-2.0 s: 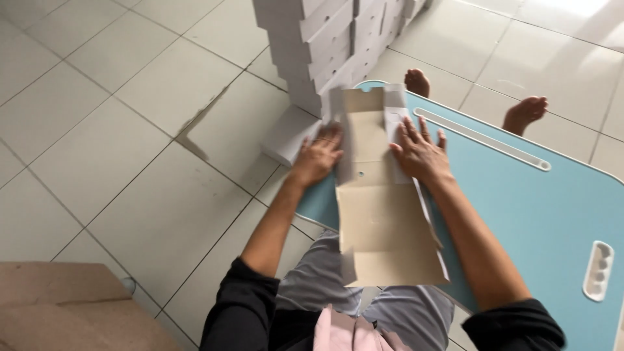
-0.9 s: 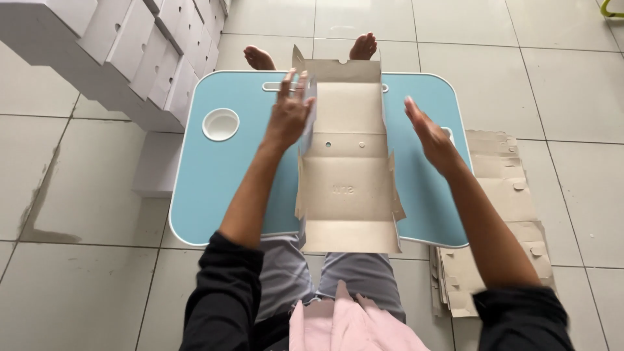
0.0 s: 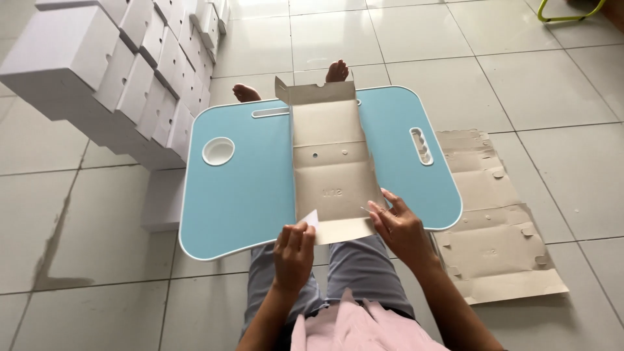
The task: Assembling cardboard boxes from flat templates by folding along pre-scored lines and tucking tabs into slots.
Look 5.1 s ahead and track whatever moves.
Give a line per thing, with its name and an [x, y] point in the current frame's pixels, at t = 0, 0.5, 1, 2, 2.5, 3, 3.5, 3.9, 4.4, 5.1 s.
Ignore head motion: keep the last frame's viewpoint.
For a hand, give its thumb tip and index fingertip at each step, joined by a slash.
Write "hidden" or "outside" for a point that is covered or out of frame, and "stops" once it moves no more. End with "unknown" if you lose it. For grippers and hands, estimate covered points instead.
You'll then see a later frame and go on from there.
white cardboard box with brown interior: [331, 164] [327, 164] [318, 161] [311, 155] [313, 151] [324, 153] [334, 151] [336, 151] [327, 154] [316, 151]
left hand: [311, 230]/[315, 225] [288, 205]/[287, 211] [356, 234]/[346, 216] [344, 213]/[341, 200] [350, 211]/[354, 196] [292, 197]/[291, 183] [315, 199]/[313, 187] [324, 202]/[315, 189] [303, 200]/[298, 195] [352, 126]/[342, 127]
right hand: [372, 216]/[369, 204] [369, 200]/[372, 204] [353, 201]/[357, 209] [353, 202]/[351, 193] [359, 191]/[352, 188] [336, 209]/[338, 195] [333, 210]/[335, 198] [333, 211]/[331, 195] [305, 223]/[300, 210] [361, 154]/[359, 165]

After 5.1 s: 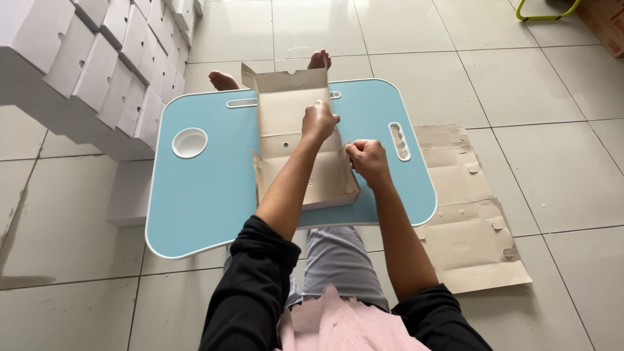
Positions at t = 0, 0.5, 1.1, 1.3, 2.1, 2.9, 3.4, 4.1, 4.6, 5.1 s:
white cardboard box with brown interior: [300, 142] [293, 140] [293, 136] [296, 137] [307, 133] [309, 138] [299, 141] [291, 119] [289, 113] [280, 108]
left hand: [337, 116]/[327, 117] [322, 148]/[327, 141] [329, 150]/[334, 141] [337, 153]/[342, 144] [256, 146]/[251, 137] [269, 145]/[264, 139] [220, 126]/[227, 131] [257, 104]/[254, 103] [228, 96]/[221, 88] [313, 48]/[306, 58]
right hand: [346, 146]/[345, 157] [343, 139]/[342, 147] [338, 136]/[339, 143] [336, 135]/[339, 139] [280, 140]/[274, 135] [280, 162]/[273, 143] [324, 103]/[315, 101] [340, 80]/[334, 80] [327, 82]/[332, 87] [322, 78]/[331, 63]

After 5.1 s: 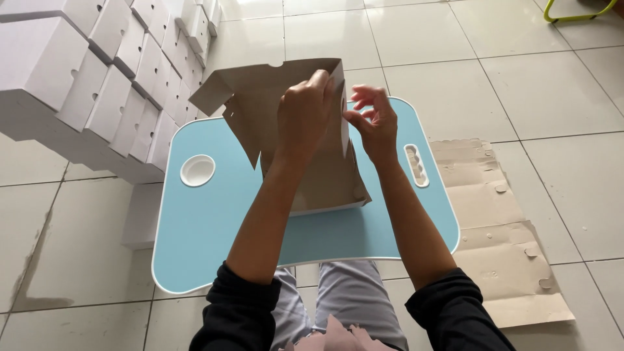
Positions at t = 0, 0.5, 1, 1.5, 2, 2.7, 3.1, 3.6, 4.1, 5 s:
white cardboard box with brown interior: [297, 146] [298, 145] [290, 146] [289, 144] [298, 145] [270, 188] [260, 200] [285, 194] [296, 195] [294, 195]
left hand: [332, 84]/[325, 93] [328, 108]/[328, 89] [334, 118]/[329, 107] [334, 117]/[333, 98] [262, 141]/[245, 141] [247, 173]/[228, 158] [223, 187]/[228, 168] [226, 183]/[232, 180] [250, 179]/[250, 177] [238, 196]/[231, 196]
right hand: [341, 114]/[352, 97] [351, 105]/[346, 105] [344, 108]/[341, 111] [337, 110]/[342, 109] [346, 106]/[353, 97] [221, 158]/[243, 137] [248, 123]/[266, 146] [285, 147]/[282, 151] [267, 176]/[268, 172] [252, 182]/[250, 174]

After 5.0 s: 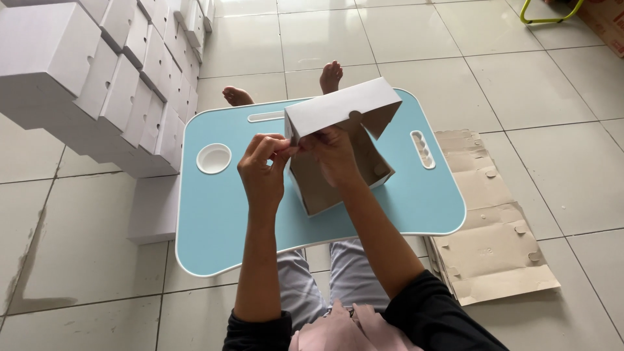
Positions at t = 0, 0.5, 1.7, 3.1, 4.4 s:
white cardboard box with brown interior: [341, 143] [327, 146] [331, 167] [269, 185] [124, 228]
left hand: [295, 144]/[289, 145] [297, 168]/[257, 128] [268, 170]/[283, 144] [256, 221]/[230, 205] [118, 268]/[97, 268]
right hand: [299, 137]/[297, 131] [325, 150]/[321, 143] [374, 149]/[361, 128] [324, 191]/[324, 183] [186, 202]/[174, 198]

